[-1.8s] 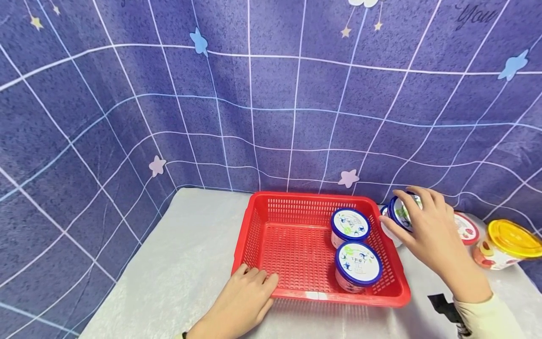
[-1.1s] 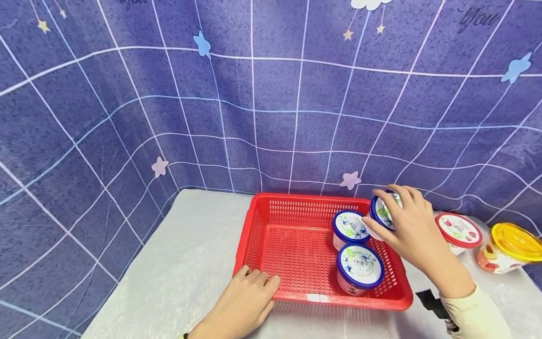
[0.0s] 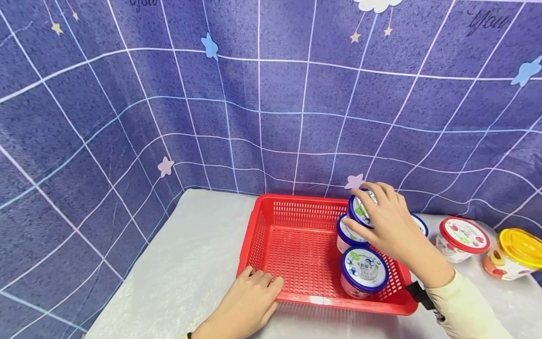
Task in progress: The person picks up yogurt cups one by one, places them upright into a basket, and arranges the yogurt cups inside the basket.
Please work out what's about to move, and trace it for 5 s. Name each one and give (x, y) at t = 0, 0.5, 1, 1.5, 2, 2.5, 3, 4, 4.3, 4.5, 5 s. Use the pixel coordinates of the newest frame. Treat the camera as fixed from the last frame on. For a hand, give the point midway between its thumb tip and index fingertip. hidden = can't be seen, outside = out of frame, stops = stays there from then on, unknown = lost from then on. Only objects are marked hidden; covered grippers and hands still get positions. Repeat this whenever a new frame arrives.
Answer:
yogurt cup with blue-rimmed lid: (364, 211) (346, 211) (334, 214) (320, 215) (318, 220) (317, 226) (315, 231) stops
right hand: (342, 206) (324, 207) (312, 209) (298, 209) (296, 213) (296, 220) (291, 224) (297, 222) (305, 219) (310, 219) (322, 216)

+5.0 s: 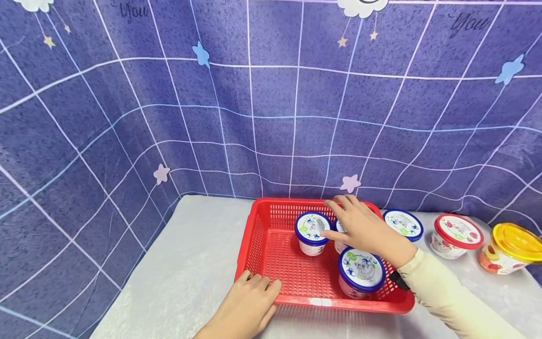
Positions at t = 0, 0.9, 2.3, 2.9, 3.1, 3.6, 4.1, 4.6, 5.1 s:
yogurt cup with blue-rimmed lid: (402, 227) (402, 227) (402, 227) (401, 229) (401, 228) (400, 227) (400, 226) (408, 225) (416, 223)
right hand: (317, 218) (345, 209) (381, 201) (382, 212) (381, 214) (380, 219) (381, 221) (390, 216) (398, 211)

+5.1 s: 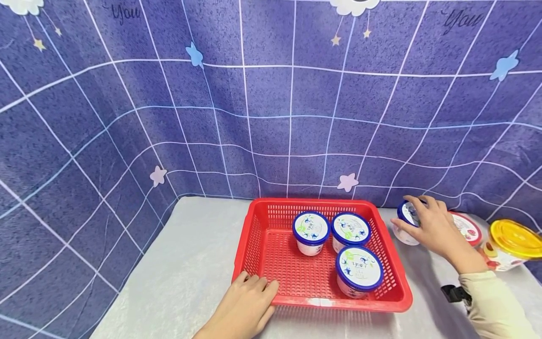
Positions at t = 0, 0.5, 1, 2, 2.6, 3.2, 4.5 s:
yogurt cup with blue-rimmed lid: (411, 221) (417, 214) (414, 212) (404, 211) (389, 220) (376, 227) (338, 250)
right hand: (395, 209) (398, 204) (394, 204) (383, 206) (366, 216) (351, 221) (309, 248)

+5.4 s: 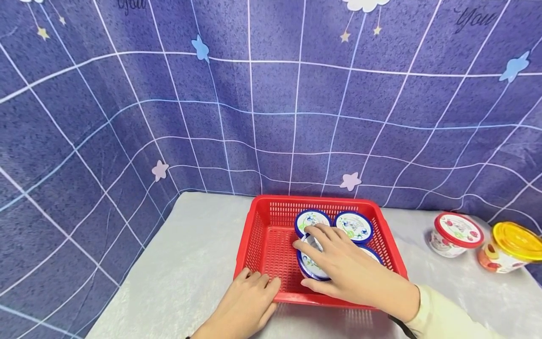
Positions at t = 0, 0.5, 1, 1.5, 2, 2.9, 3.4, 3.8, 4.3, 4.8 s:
yogurt cup with blue-rimmed lid: (318, 259) (314, 263) (313, 265) stops
right hand: (291, 262) (288, 270) (289, 271) (288, 271) (300, 269) (330, 247) (353, 233) (369, 228) (381, 222) (396, 218)

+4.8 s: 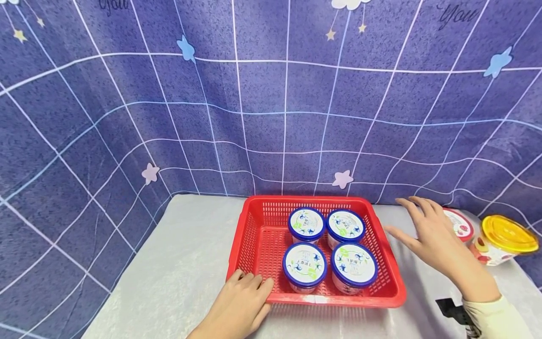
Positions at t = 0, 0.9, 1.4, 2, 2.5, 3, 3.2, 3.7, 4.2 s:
yogurt cup with red-rimmed lid: (456, 226) (456, 226) (456, 226) (442, 228) (441, 230) (442, 233) (440, 234) (430, 229) (422, 223)
right hand: (386, 216) (421, 208) (426, 207) (422, 213) (425, 217) (424, 218) (422, 218) (411, 214) (405, 210)

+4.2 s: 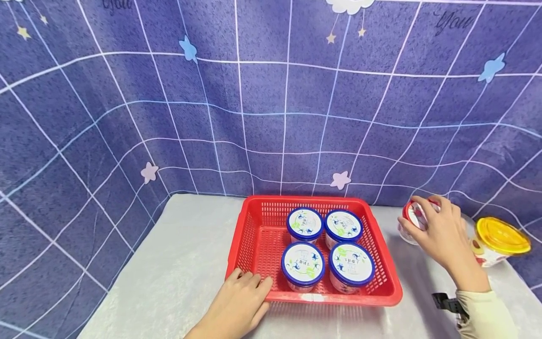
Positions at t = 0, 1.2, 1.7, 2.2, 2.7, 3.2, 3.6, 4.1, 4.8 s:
yogurt cup with red-rimmed lid: (419, 220) (397, 204) (373, 202) (353, 200) (336, 197) (322, 197) (311, 198) (296, 199) (276, 204)
right hand: (401, 210) (377, 200) (354, 199) (334, 197) (315, 196) (301, 197) (291, 200) (276, 202) (257, 204)

